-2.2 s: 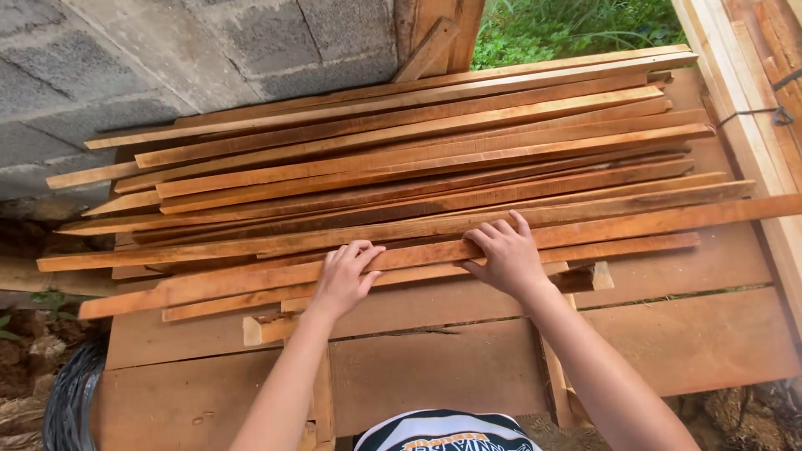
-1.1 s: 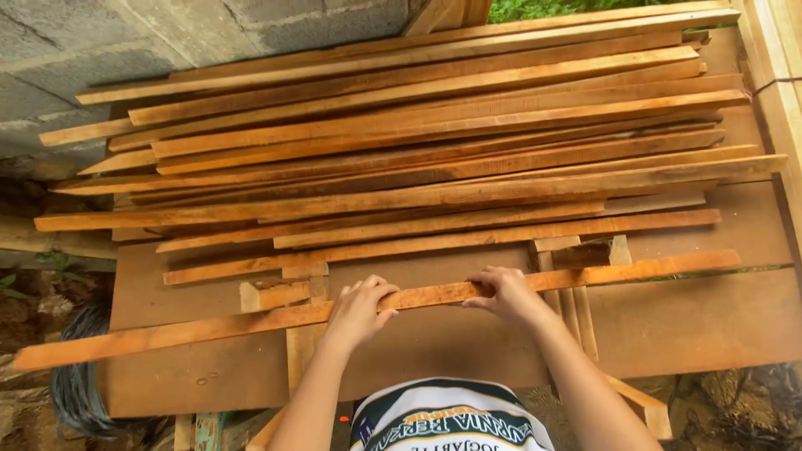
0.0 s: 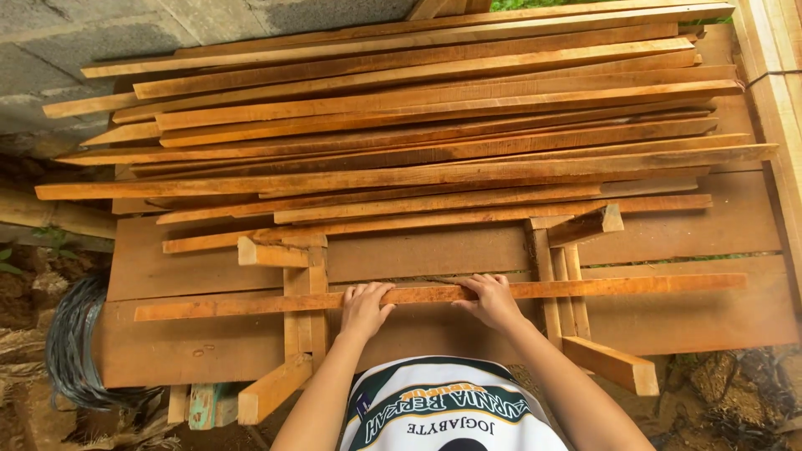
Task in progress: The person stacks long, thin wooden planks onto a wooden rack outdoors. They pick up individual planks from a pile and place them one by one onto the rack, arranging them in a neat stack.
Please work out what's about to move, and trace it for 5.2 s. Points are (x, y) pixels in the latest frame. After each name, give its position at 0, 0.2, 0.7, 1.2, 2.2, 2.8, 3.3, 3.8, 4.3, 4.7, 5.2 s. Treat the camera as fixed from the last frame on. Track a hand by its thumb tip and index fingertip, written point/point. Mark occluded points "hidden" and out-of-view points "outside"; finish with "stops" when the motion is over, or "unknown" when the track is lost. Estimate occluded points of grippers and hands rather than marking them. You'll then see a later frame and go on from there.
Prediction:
orange wooden plank: (436, 294) (443, 317) (446, 335) (448, 336) stops
brown plank with dark stains: (432, 157) (432, 157) (432, 157) (432, 157) (427, 151) (429, 167) (434, 234) (441, 292) (442, 301) (448, 322) (447, 323)
left hand: (392, 309)/(393, 288) (396, 334)/(397, 312) (405, 344)/(397, 332) (409, 343)/(395, 336) (374, 173)/(365, 170) (378, 188)/(373, 170) (384, 257)/(377, 229) (400, 309)/(395, 290) (410, 326)/(395, 296) (409, 341)/(396, 316) (410, 340)/(395, 313)
right hand: (455, 306)/(458, 286) (462, 329)/(464, 309) (464, 341)/(469, 328) (457, 337)/(468, 324) (444, 167)/(461, 143) (460, 182)/(466, 159) (504, 240)/(509, 213) (478, 298)/(480, 277) (474, 300)/(481, 286) (473, 322)/(485, 310) (470, 325)/(481, 311)

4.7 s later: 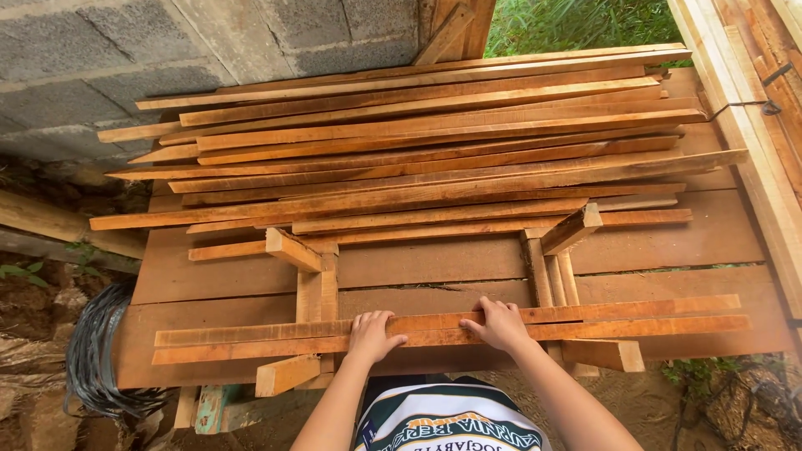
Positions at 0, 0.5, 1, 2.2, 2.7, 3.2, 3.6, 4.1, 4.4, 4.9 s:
shorter yellow-brown plank: hidden hidden hidden hidden hidden (477, 179) (464, 180) (486, 181) (485, 185) (458, 188)
long golden-brown plank: (424, 193) (424, 193) (424, 193) (424, 193) (424, 193) (424, 193) (424, 194) (429, 214) stops
left hand: (403, 340)/(392, 317) (404, 340)/(391, 315) (404, 341)/(389, 315) (405, 349)/(391, 314) (408, 342)/(391, 312) (402, 314)/(386, 317) (390, 215)/(375, 189) (381, 197)/(368, 179) (383, 210)/(372, 194) (388, 211)/(379, 186)
right hand: (464, 323)/(477, 314) (461, 326)/(473, 316) (464, 326)/(475, 312) (460, 351)/(463, 315) (456, 352)/(465, 318) (452, 293)/(459, 280) (459, 210)/(470, 183) (463, 192)/(475, 166) (464, 202)/(474, 181) (473, 201)/(477, 181)

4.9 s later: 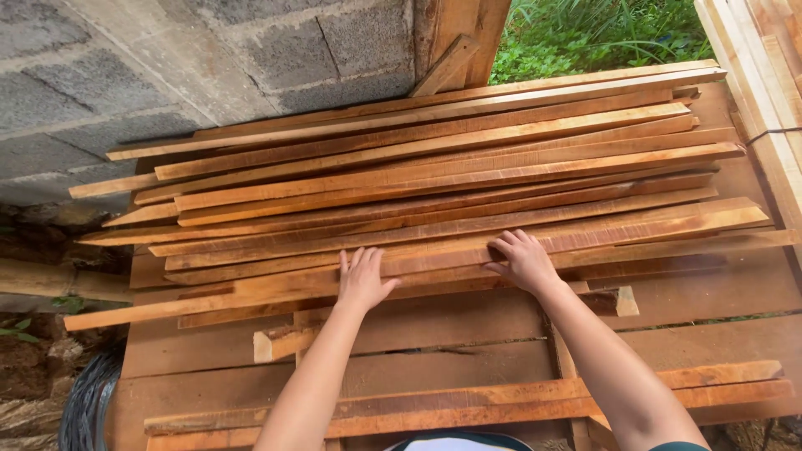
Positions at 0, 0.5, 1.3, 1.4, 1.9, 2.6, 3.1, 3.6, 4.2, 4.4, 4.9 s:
shorter yellow-brown plank: (470, 252) (443, 303) (441, 357) (444, 365) (455, 382) (454, 380) (455, 368) (459, 374) (458, 376) (455, 376) (455, 385)
left hand: (394, 283)/(382, 253) (403, 337)/(395, 311) (417, 374)/(405, 351) (425, 395)/(409, 361) (440, 424)/(413, 378) (441, 421)/(413, 376) (442, 424)/(411, 368) (444, 429)/(414, 373) (439, 425)/(412, 376) (437, 422)/(413, 377) (417, 352)/(403, 336)
right hand: (488, 268)/(491, 245) (470, 324)/(482, 298) (458, 370)/(459, 348) (461, 376)/(464, 358) (452, 396)/(480, 384) (449, 401)/(477, 383) (467, 384)/(465, 363) (460, 389)/(466, 372) (447, 400)/(472, 382) (445, 399)/(474, 383) (472, 303)/(478, 273)

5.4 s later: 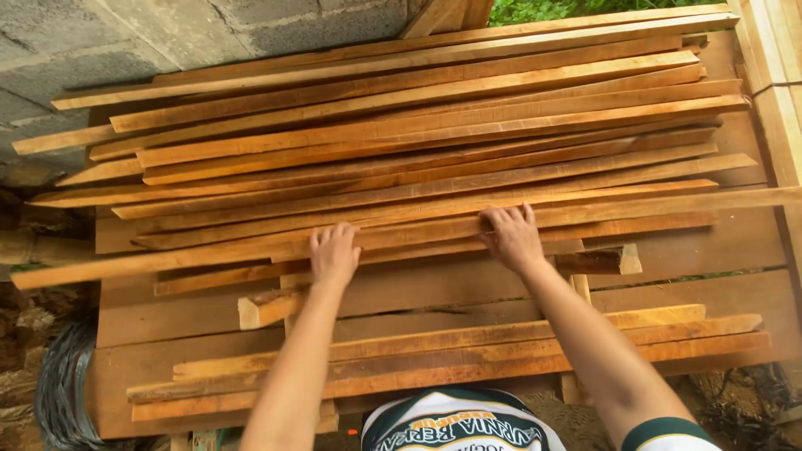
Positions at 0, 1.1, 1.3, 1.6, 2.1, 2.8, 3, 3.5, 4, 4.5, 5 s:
long golden-brown plank: (420, 232) (447, 320) (452, 323) (452, 323) (457, 326) (452, 334) stops
left hand: (359, 250)/(358, 230) (398, 339)/(397, 315) (399, 340)/(396, 318) (399, 340)/(390, 317) (410, 355)/(388, 322) (424, 396)/(402, 344) (415, 398)/(401, 338) (414, 398)/(401, 337) (429, 398)/(397, 325) stops
right hand: (480, 236)/(482, 212) (507, 323)/(512, 303) (499, 324)/(508, 306) (485, 321)/(496, 309) (483, 322)/(490, 313) (450, 335)/(480, 329) (452, 338)/(474, 328) (451, 338)/(477, 331) (445, 335)/(486, 334) (444, 333)/(485, 330) (444, 334)/(481, 327)

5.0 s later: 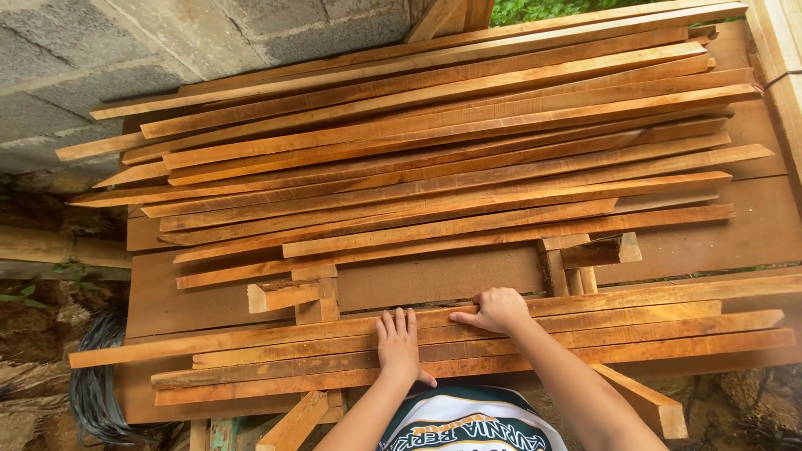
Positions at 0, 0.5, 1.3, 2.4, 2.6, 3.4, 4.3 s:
long pale cream plank: (424, 59) (424, 59) (416, 58) (433, 172) (439, 184) (462, 331) (466, 357)
left hand: (434, 386)/(408, 308) (433, 245)/(419, 241) (381, 74)/(351, 61) (377, 186)/(377, 168) (379, 206)/(374, 191) (409, 353)/(408, 333) (413, 378)/(413, 360)
right hand: (449, 320)/(486, 315) (454, 204)/(458, 208) (445, 65)/(469, 37) (497, 179)/(499, 157) (512, 197)/(516, 173) (507, 345)/(511, 323) (509, 370)/(511, 351)

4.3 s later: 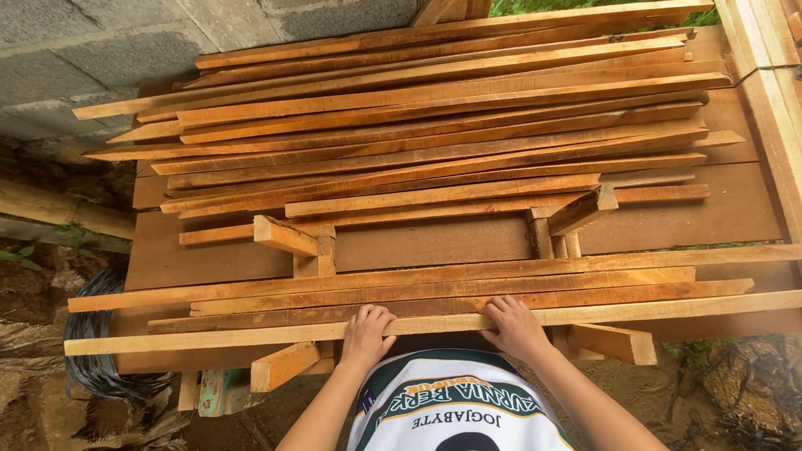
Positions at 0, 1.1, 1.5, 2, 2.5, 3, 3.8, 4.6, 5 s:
long pale plank with dark knot: (391, 70) (391, 70) (391, 70) (391, 70) (391, 70) (396, 78) (387, 84) (395, 126) (397, 179)
light yellow wooden plank: (411, 76) (411, 76) (411, 76) (411, 76) (411, 76) (410, 87) (400, 88) hidden hidden
amber plank with angled end: (454, 106) (454, 106) (454, 106) (454, 106) (454, 106) (454, 106) (454, 106) (447, 108) (442, 128)
left hand: (392, 339)/(393, 321) (393, 338)/(396, 318) (398, 338)/(400, 317) (425, 330)/(418, 314) (431, 288)/(418, 298) (369, 91)/(349, 76) (365, 101)/(353, 90) (376, 99)/(356, 97) (374, 133)/(353, 123)
right hand: (485, 334)/(488, 315) (469, 333)/(472, 313) (471, 332)/(472, 313) (429, 277)/(456, 273) (420, 200)/(425, 201) (436, 90)/(455, 68) (433, 87)/(455, 76) (438, 104)/(448, 84) (435, 133)/(451, 117)

